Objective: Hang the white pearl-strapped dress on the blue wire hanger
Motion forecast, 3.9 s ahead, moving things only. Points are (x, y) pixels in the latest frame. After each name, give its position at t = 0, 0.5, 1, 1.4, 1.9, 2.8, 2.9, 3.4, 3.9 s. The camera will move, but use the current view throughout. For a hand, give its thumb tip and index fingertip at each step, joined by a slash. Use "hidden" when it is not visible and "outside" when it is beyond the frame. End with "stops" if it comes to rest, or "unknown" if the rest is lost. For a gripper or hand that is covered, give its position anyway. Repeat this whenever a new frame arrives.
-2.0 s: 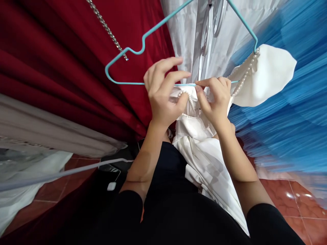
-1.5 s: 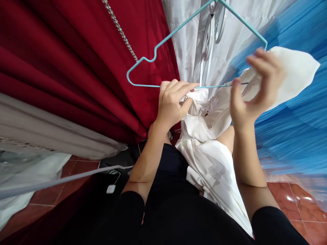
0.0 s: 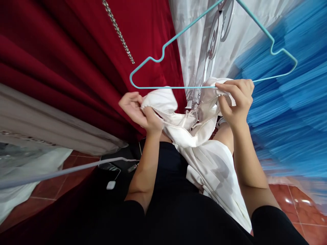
light blue wire hanger: (217, 51) (218, 52) (216, 52) (214, 49) (213, 49) (212, 49) (213, 49) (210, 49) (210, 51)
white pearl-strapped dress: (199, 144) (195, 143) (200, 143) (200, 142) (201, 140) (199, 140) (200, 140) (197, 135) (198, 134)
left hand: (142, 105)/(142, 95) (129, 29)/(125, 38) (197, 78)/(204, 70) (195, 87)/(209, 89) (193, 87)/(206, 90) (196, 87)/(207, 89) (197, 87)/(208, 89) (163, 69)/(168, 40) (102, 56)/(101, 38)
right hand: (222, 94)/(216, 87) (225, 94)/(215, 87) (223, 95)/(215, 89) (252, 96)/(260, 78) unknown

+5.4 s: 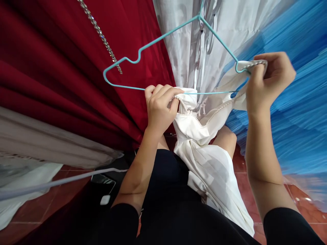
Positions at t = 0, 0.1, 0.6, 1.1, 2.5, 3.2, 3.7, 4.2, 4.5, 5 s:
light blue wire hanger: (189, 61) (190, 60) (201, 61) (198, 60) (196, 60) (198, 60) (198, 61) (199, 58) (202, 60) (191, 60)
white pearl-strapped dress: (199, 146) (201, 146) (203, 151) (196, 148) (198, 141) (195, 143) (195, 144) (190, 141) (190, 139) (197, 149)
left hand: (177, 96)/(184, 96) (177, 95)/(183, 96) (183, 96)/(189, 96) (153, 105)/(153, 102) (185, 94)/(195, 97) (185, 95)/(195, 97) (186, 96)/(195, 99) (155, 76)/(141, 49) (88, 71)/(103, 60) (187, 105)/(187, 89)
right hand: (261, 65)/(254, 60) (275, 65)/(269, 59) (226, 102)/(225, 89) (213, 93)/(206, 90) (277, 82)/(280, 86) (269, 66)/(274, 67) (194, 97)/(193, 93) (193, 95)/(191, 96) (198, 94)/(196, 97) (189, 95)/(189, 96)

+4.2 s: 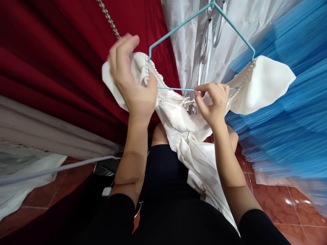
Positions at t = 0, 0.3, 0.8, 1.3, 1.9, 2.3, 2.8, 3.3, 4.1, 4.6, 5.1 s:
light blue wire hanger: (204, 53) (208, 55) (196, 54) (202, 59) (202, 58) (191, 53) (206, 56) (209, 59) (197, 54) (200, 56) (203, 56)
white pearl-strapped dress: (192, 140) (192, 137) (199, 148) (202, 151) (201, 149) (199, 147) (201, 156) (199, 153) (189, 147) (184, 149) (189, 149)
left hand: (158, 71)/(144, 42) (90, 64)/(105, 53) (191, 103)/(191, 86) (188, 100)/(190, 99) (186, 95)/(187, 97) (178, 93)/(179, 95) (186, 94)/(188, 96) (188, 99)/(193, 97) (109, 96)/(105, 97) (103, 37)/(108, 21) (176, 72)/(183, 70)
right hand: (197, 92)/(195, 93) (202, 92)/(199, 94) (193, 92)/(193, 93) (200, 101)/(195, 100) (241, 82)/(267, 51) (276, 70)/(279, 54) (281, 117)/(303, 109) (219, 101)/(212, 96) (210, 96)/(208, 95) (212, 99)/(211, 98) (211, 97)/(210, 98)

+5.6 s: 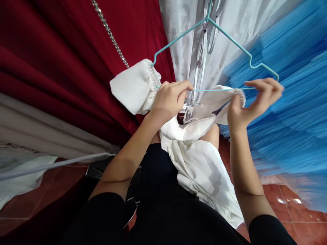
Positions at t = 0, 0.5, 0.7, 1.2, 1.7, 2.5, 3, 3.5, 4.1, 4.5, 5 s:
light blue wire hanger: (203, 60) (193, 58) (195, 57) (197, 58) (193, 59) (197, 59) (200, 60) (199, 59) (200, 59) (197, 58) (195, 57)
white pearl-strapped dress: (192, 144) (188, 137) (190, 137) (191, 139) (189, 137) (194, 135) (201, 131) (200, 126) (202, 128) (198, 130) (172, 142)
left hand: (182, 90)/(191, 92) (175, 90)/(184, 92) (175, 90)/(184, 92) (176, 91)/(186, 92) (172, 90)/(182, 92) (176, 89)/(186, 90) (179, 90)/(189, 91) (180, 89)/(188, 90) (181, 90)/(190, 91) (177, 87)/(186, 89) (176, 84)/(184, 87)
right hand: (240, 94)/(244, 87) (276, 85)/(289, 76) (277, 73)/(288, 66) (265, 76)/(267, 71) (253, 88)/(255, 81) (258, 91)/(262, 84) (261, 89)/(265, 82) (229, 90)/(229, 87) (221, 167)/(227, 160) (216, 162)/(216, 166) (138, 170)/(143, 168)

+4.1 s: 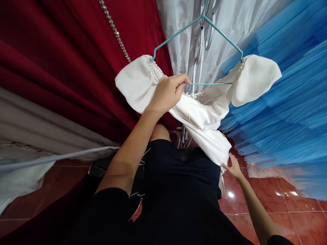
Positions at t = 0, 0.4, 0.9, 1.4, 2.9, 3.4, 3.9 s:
light blue wire hanger: (199, 56) (196, 55) (194, 53) (193, 55) (198, 55) (191, 54) (194, 56)
white pearl-strapped dress: (202, 122) (198, 126) (173, 137) (174, 134) (178, 134) (180, 136) (183, 135)
left hand: (181, 86)/(190, 87) (177, 83)/(186, 85) (176, 80)/(184, 83) (177, 81)/(185, 83) (110, 66)/(115, 69) (174, 91)/(178, 84) (175, 89)/(183, 87)
right hand: (221, 162)/(227, 155) (216, 157)/(216, 160) (142, 165)/(145, 163) (199, 129)/(197, 128) (201, 87)/(201, 89) (198, 89)/(193, 87) (226, 77)/(241, 56)

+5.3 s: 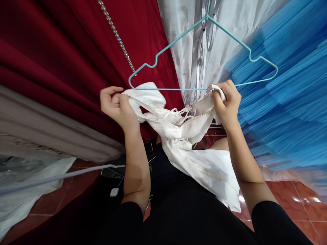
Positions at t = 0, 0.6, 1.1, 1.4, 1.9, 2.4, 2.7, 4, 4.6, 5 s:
light blue wire hanger: (204, 60) (200, 59) (200, 59) (203, 59) (194, 60) (196, 60) (196, 59) (195, 56) (196, 57) (193, 58)
white pearl-strapped dress: (183, 140) (185, 138) (188, 138) (190, 138) (190, 135) (189, 137) (189, 138) (191, 136) (196, 138) (196, 135)
left hand: (125, 96)/(123, 92) (121, 54)/(119, 44) (188, 87)/(197, 85) (189, 92)/(200, 94) (182, 92)/(195, 93) (185, 93)/(197, 93) (185, 92)/(195, 92) (143, 84)/(142, 82) (188, 91)/(194, 89) (186, 92)/(192, 91)
right hand: (215, 88)/(210, 91) (210, 91)/(206, 94) (213, 91)/(208, 94) (220, 92)/(218, 84) (279, 78)/(291, 72) (249, 58)/(254, 53) (199, 94)/(197, 90) (204, 90)/(200, 91) (208, 96)/(204, 87) (259, 69)/(254, 61)

